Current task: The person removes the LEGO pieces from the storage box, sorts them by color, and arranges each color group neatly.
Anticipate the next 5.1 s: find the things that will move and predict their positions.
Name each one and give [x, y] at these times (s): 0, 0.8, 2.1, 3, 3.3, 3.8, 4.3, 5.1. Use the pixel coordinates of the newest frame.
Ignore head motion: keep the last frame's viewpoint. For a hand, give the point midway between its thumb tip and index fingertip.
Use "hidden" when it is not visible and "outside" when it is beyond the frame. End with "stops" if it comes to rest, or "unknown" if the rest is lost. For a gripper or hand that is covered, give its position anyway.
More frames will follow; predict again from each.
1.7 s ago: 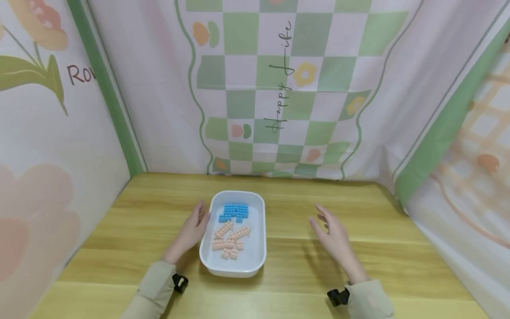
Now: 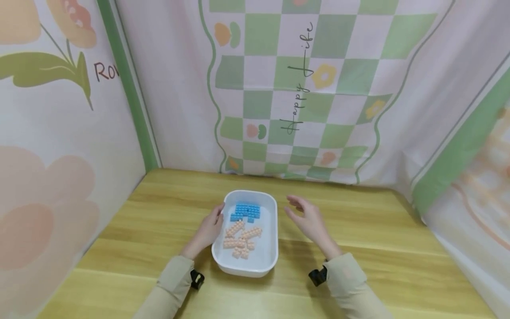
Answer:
blue rectangular LEGO brick: [237, 218] [237, 218] [237, 218] [237, 219] [238, 218] [238, 219] [245, 211] [258, 208]
right hand: [296, 202] [270, 204] [251, 210] [250, 217] [251, 218] [251, 218] [254, 214] [271, 208]

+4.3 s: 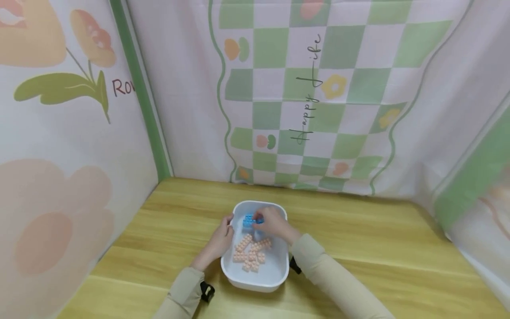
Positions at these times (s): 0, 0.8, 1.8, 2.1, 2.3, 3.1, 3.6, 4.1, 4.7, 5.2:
blue rectangular LEGO brick: [253, 221] [267, 218] [307, 219] [313, 222] [314, 223] [313, 229] [310, 229] stops
right hand: [263, 224] [280, 218] [321, 221] [327, 223] [329, 225] [327, 230] stops

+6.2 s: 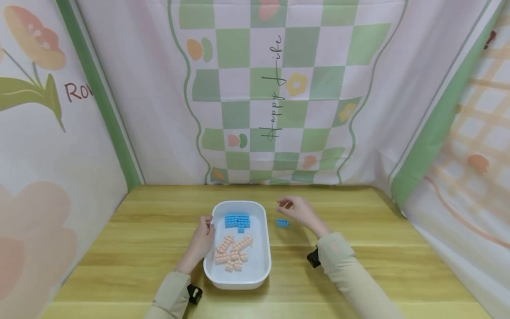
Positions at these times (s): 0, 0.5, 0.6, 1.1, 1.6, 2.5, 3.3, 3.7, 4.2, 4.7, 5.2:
small square blue LEGO brick: [241, 230] [241, 230] [241, 230] [241, 230] [241, 230] [241, 228] [241, 229] [244, 223] [251, 208] [279, 204] [299, 210]
right hand: [287, 206] [265, 204] [262, 205] [253, 211] [250, 217] [250, 227] [251, 231] [249, 226] [260, 210] [289, 203] [309, 210]

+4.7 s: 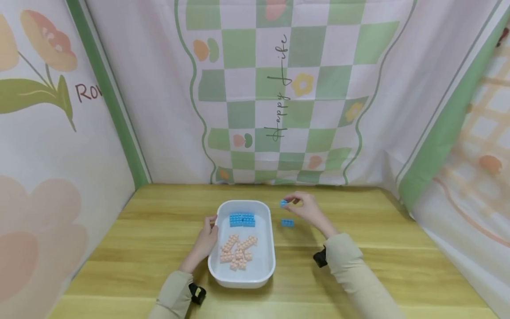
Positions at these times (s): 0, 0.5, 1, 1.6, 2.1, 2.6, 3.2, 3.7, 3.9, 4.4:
small square blue LEGO brick: [284, 204] [304, 210] [310, 216] [302, 219] [300, 222] stops
right hand: [294, 204] [314, 210] [320, 216] [312, 220] [310, 222] [309, 222] [308, 223] [310, 222] [314, 220] [313, 212]

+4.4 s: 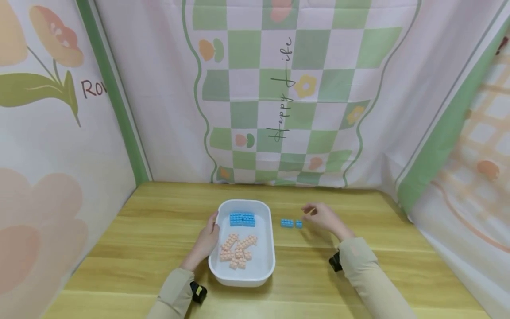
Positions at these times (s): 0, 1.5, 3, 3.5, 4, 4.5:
right hand: [312, 213] [260, 210] [248, 220] stops

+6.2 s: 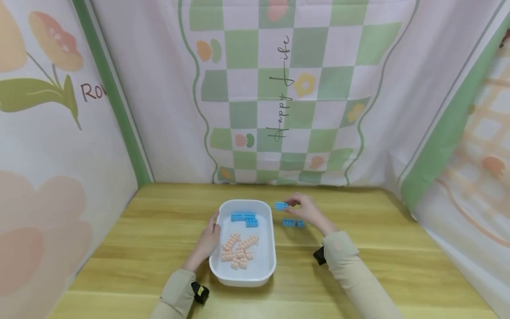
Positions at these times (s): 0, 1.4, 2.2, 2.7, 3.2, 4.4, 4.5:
blue rectangular LEGO brick: [281, 206] [312, 217] [312, 224] stops
right hand: [294, 206] [326, 217] [326, 223] [325, 225] [323, 225] [308, 206] [306, 205]

